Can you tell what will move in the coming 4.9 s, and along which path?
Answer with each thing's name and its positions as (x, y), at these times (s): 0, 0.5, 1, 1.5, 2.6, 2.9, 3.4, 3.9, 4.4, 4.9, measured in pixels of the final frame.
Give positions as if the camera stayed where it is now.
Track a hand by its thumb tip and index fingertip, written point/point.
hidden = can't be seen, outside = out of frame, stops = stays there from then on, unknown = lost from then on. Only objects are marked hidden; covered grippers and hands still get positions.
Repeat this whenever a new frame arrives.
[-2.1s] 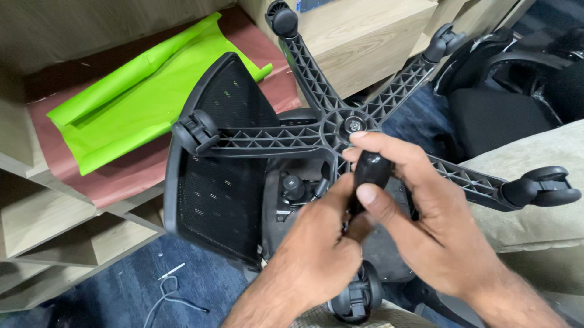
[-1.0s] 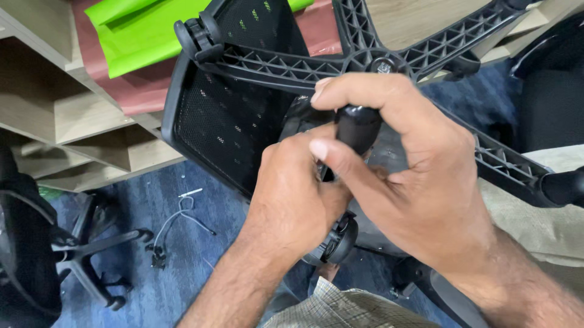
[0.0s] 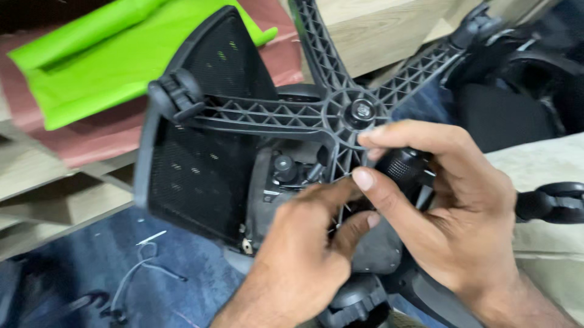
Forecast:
black-handled screwdriver: (392, 175) (401, 176) (390, 180) (384, 197) (390, 196) (407, 205) (420, 200) (434, 216) (403, 199) (374, 182)
left hand: (373, 221)/(372, 184) (389, 213)/(384, 182) (363, 223)/(359, 200) (359, 229)/(361, 198) (358, 232)/(359, 201) (392, 243)/(398, 194) (404, 239)/(396, 193) (407, 249)/(408, 209) (384, 231)/(371, 178) (366, 235)/(356, 198)
right hand: (368, 179)/(382, 132) (386, 181)/(408, 132) (365, 200)/(395, 129) (359, 218)/(375, 165) (364, 224)/(390, 174) (395, 216)/(405, 147) (409, 216)/(400, 158) (415, 229)/(408, 173) (387, 215)/(379, 160) (343, 193)/(360, 133)

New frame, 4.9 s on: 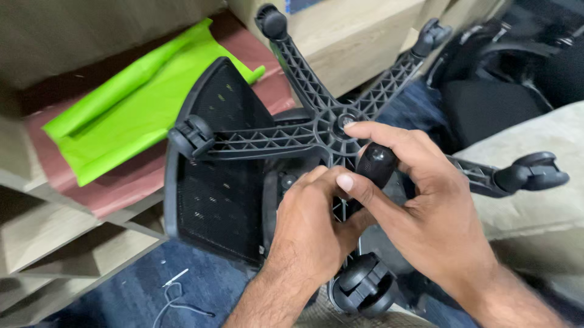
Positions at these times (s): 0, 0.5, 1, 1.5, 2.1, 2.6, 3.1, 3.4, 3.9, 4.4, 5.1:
black-handled screwdriver: (372, 169) (374, 165) (401, 153) (386, 161) (361, 158) (359, 138) (346, 157) (340, 160) (334, 167) (334, 156) (342, 151)
left hand: (373, 217)/(360, 188) (352, 205)/(354, 175) (369, 202)/(374, 154) (382, 206)/(356, 142) (362, 203)/(350, 192) (367, 190)/(347, 172) (363, 193)/(349, 172) (355, 200)/(349, 162) (349, 196)/(345, 165) (340, 191)/(339, 166) (354, 188)/(345, 156)
right hand: (347, 181)/(353, 130) (371, 191)/(378, 127) (391, 171)/(409, 113) (376, 179)/(381, 122) (350, 186)/(346, 117) (347, 168)/(346, 91) (339, 182)/(331, 118) (327, 181)/(326, 122) (319, 180)/(320, 134) (311, 170)/(318, 124) (320, 156)/(322, 116)

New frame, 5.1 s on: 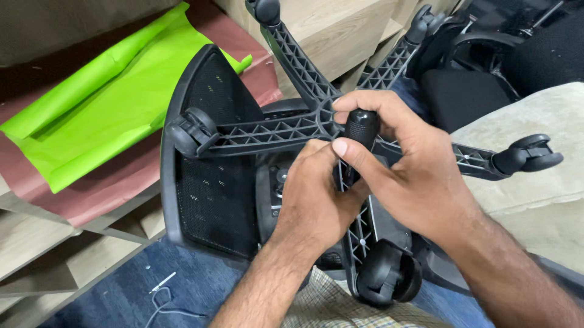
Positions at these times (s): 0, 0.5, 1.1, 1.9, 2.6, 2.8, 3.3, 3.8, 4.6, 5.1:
black-handled screwdriver: (359, 138) (375, 136) (370, 134) (385, 138) (405, 151) (398, 147) (385, 138) (395, 133) (394, 132) (365, 139)
left hand: (370, 175)/(361, 144) (375, 176)/(351, 166) (371, 177)/(348, 169) (389, 185)/(374, 161) (392, 195)/(381, 172) (399, 191)/(374, 167) (384, 183)/(379, 145) (377, 193)/(366, 171) (390, 182)/(372, 177) (375, 190)/(360, 157)
right hand: (338, 145)/(339, 105) (350, 139)/(354, 113) (360, 141)/(354, 116) (375, 149)/(366, 122) (389, 160)/(386, 125) (397, 163)/(383, 125) (389, 156)/(386, 88) (399, 151)/(396, 94) (398, 149)/(394, 84) (371, 162)/(359, 115)

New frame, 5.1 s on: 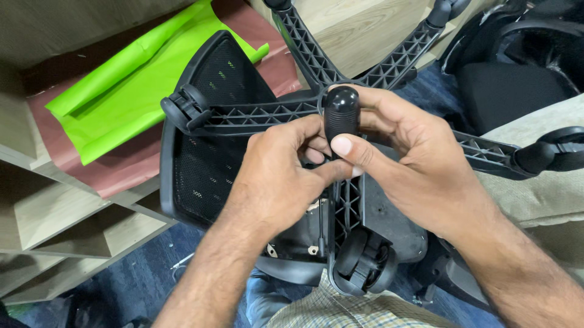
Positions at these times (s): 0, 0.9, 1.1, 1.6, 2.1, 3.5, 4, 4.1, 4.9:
black-handled screwdriver: (341, 120) (344, 103) (350, 97) (352, 118) (361, 120) (367, 132) (372, 129) (371, 130) (364, 135)
left hand: (350, 175)/(340, 141) (344, 163)/(345, 126) (359, 160)/(358, 123) (356, 171)/(357, 138) (365, 174)/(365, 129) (366, 179)/(358, 144) (365, 172)/(371, 151) (363, 171)/(366, 147) (366, 181)/(348, 152)
right hand: (341, 144)/(335, 95) (339, 133)/(342, 59) (349, 130)/(347, 59) (345, 146)/(339, 86) (354, 141)/(352, 81) (362, 147)/(357, 96) (361, 143)/(364, 93) (351, 146)/(361, 95) (344, 139)/(351, 85)

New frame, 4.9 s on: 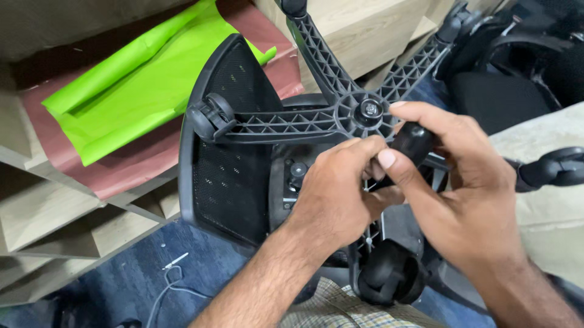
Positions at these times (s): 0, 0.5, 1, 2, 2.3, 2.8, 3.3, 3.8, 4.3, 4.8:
black-handled screwdriver: (405, 153) (392, 154) (406, 151) (400, 148) (406, 143) (400, 136) (399, 124) (377, 139) (379, 135) (386, 133)
left hand: (401, 196)/(383, 168) (394, 195)/(387, 159) (402, 195)/(381, 172) (399, 203)/(378, 176) (401, 186)/(392, 163) (397, 180)/(388, 154) (391, 167)/(387, 136) (378, 176)/(365, 151) (381, 176)/(372, 139) (381, 177)/(376, 144)
right hand: (389, 157)/(399, 107) (380, 164)/(387, 122) (395, 163)/(399, 117) (388, 170)/(397, 106) (400, 165)/(404, 97) (392, 165)/(396, 88) (391, 152)/(401, 73) (376, 163)/(372, 96) (373, 149)/(367, 100) (379, 144)/(376, 89)

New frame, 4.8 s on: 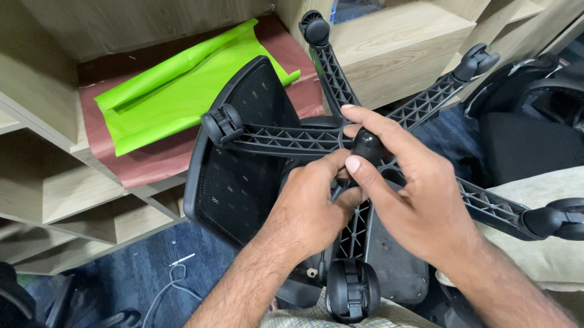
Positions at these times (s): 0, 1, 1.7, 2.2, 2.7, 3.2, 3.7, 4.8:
black-handled screwdriver: (365, 155) (368, 163) (371, 164) (364, 168) (367, 172) (369, 165) (366, 164) (381, 167)
left hand: (360, 197)/(360, 165) (365, 200)/(365, 149) (363, 201)/(359, 157) (357, 207)/(365, 169) (360, 210)/(367, 177) (358, 209)/(366, 175) (369, 197)/(375, 164) (378, 204)/(370, 177)
right hand: (351, 164)/(352, 113) (353, 173)/(350, 129) (357, 173)/(354, 129) (348, 176)/(347, 133) (352, 178)/(351, 135) (355, 175)/(354, 129) (352, 178)/(356, 128) (370, 181)/(374, 134)

